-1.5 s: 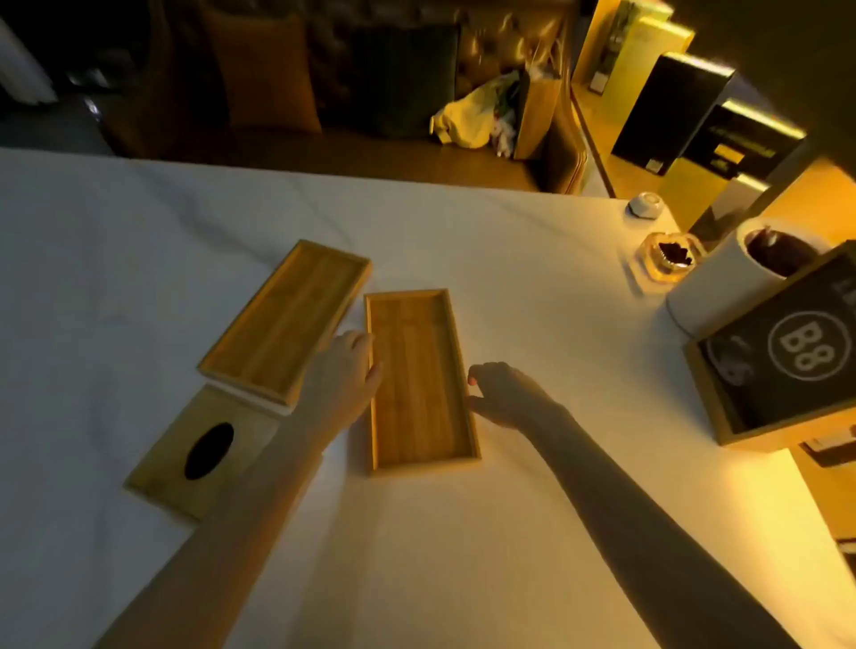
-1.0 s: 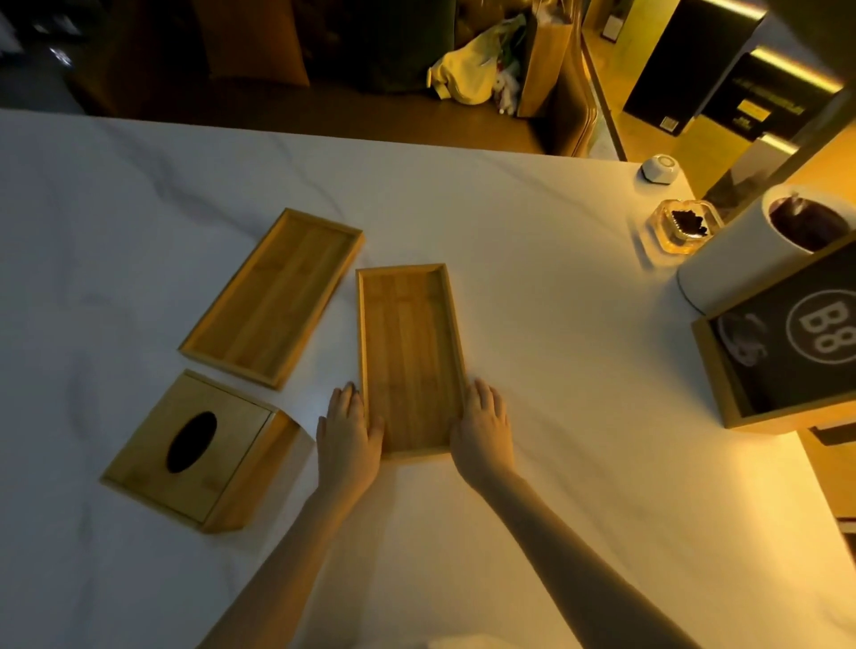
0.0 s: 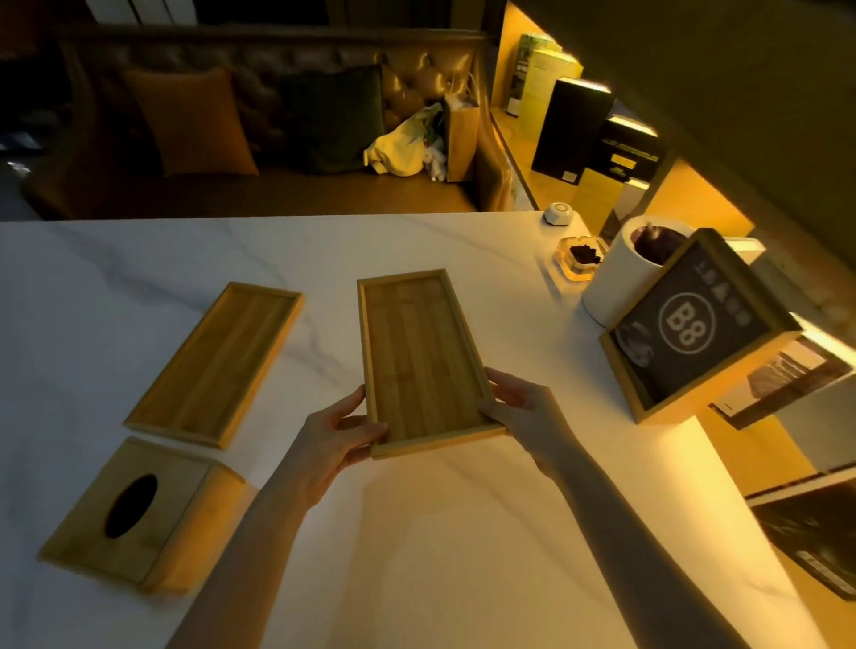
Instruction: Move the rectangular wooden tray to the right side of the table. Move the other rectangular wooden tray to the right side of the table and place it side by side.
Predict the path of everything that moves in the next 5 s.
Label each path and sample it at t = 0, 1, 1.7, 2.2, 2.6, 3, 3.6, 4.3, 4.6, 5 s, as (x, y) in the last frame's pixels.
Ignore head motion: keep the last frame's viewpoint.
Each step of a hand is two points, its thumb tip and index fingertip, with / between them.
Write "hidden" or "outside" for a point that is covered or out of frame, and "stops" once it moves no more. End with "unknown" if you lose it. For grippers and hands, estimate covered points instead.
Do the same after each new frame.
rectangular wooden tray: (421, 357) (559, 343) (559, 345) (562, 343) (563, 347) stops
left hand: (383, 426)/(375, 387) (531, 385)/(514, 356) (533, 392)/(519, 360) (534, 395)/(520, 373) (541, 407)/(529, 377) (548, 410)/(534, 383) (552, 412)/(535, 381) (362, 320)/(347, 344) (222, 324)/(225, 314) (174, 383)/(157, 357)
right hand: (479, 398)/(479, 368) (612, 389)/(609, 369) (616, 400)/(608, 382) (585, 440)/(601, 404) (604, 443)/(609, 412) (611, 445)/(614, 413) (608, 438)/(612, 411) (444, 314)/(448, 327) (315, 332)/(315, 327) (252, 392)/(277, 360)

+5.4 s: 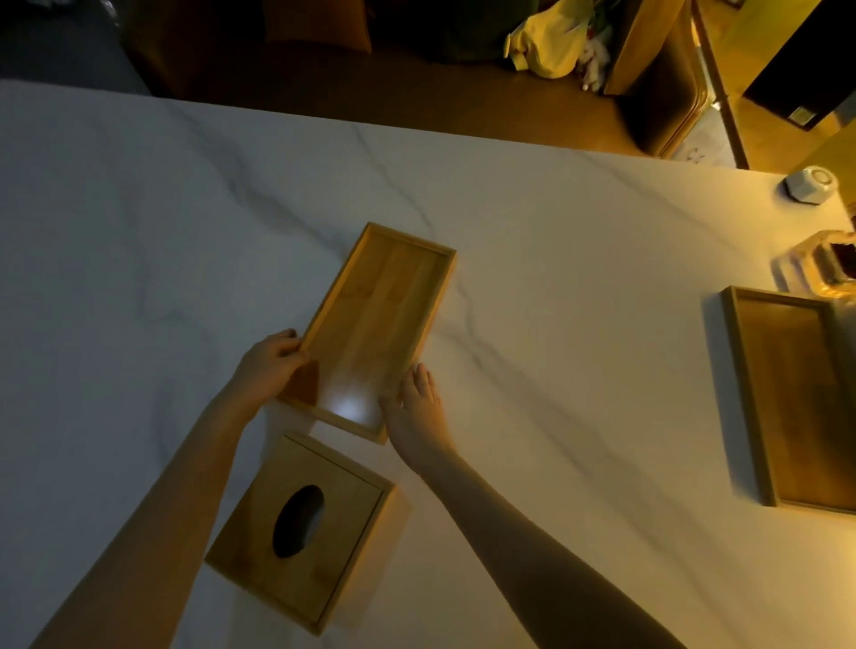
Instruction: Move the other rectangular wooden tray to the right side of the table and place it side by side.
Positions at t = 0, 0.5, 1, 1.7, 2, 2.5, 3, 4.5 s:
rectangular wooden tray: (370, 329) (402, 313) (533, 304) (655, 368) (650, 377) (652, 369) (652, 372) (687, 387)
left hand: (309, 348)/(313, 341) (342, 355)/(346, 331) (490, 391)/(488, 348) (650, 433)/(647, 403) (642, 434)/(640, 406) (634, 424)/(621, 393) (629, 426)/(612, 395) (658, 495)/(637, 438)
right hand: (383, 387)/(405, 356) (446, 388)/(442, 347) (630, 437)/(633, 369) (766, 480)/(756, 426) (754, 475)/(741, 427) (752, 455)/(738, 424) (741, 469)/(745, 429) (741, 546)/(760, 495)

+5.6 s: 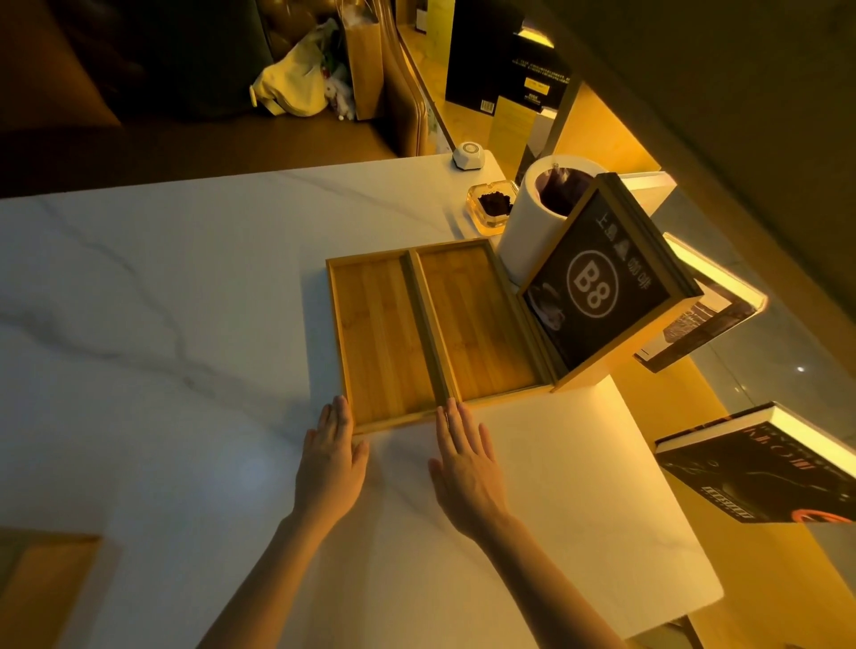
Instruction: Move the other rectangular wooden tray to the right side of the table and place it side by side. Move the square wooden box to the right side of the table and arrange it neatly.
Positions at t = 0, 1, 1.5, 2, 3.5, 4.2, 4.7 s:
square wooden tissue box: (43, 587) (43, 587) (21, 560) (72, 501) (541, 453) stops
left hand: (366, 439)/(339, 394) outside outside outside (510, 476)/(481, 457) (514, 479)/(477, 432) (514, 461)/(490, 419)
right hand: (429, 453)/(439, 404) (120, 492)/(135, 488) outside/(49, 514) (24, 546)/(66, 510) (598, 490)/(607, 468) (602, 493)/(618, 468) (594, 500)/(617, 483)

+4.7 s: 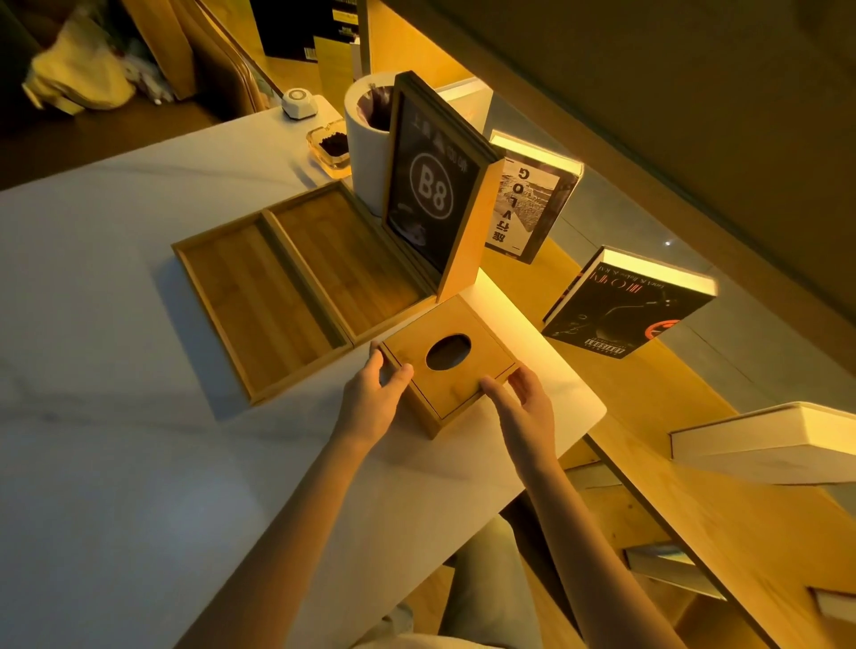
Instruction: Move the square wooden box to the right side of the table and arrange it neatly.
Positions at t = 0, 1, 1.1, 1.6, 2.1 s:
square wooden tissue box: (448, 357) (471, 322) (476, 313) (492, 288) (494, 286)
left hand: (408, 364)/(381, 339) (450, 367)/(427, 314) (455, 361)/(431, 308) (474, 332)/(449, 283) (477, 329)/(452, 281)
right hand: (480, 368)/(500, 351) (460, 370)/(497, 328) (466, 363)/(502, 322) (484, 333)/(516, 295) (484, 329)/(515, 293)

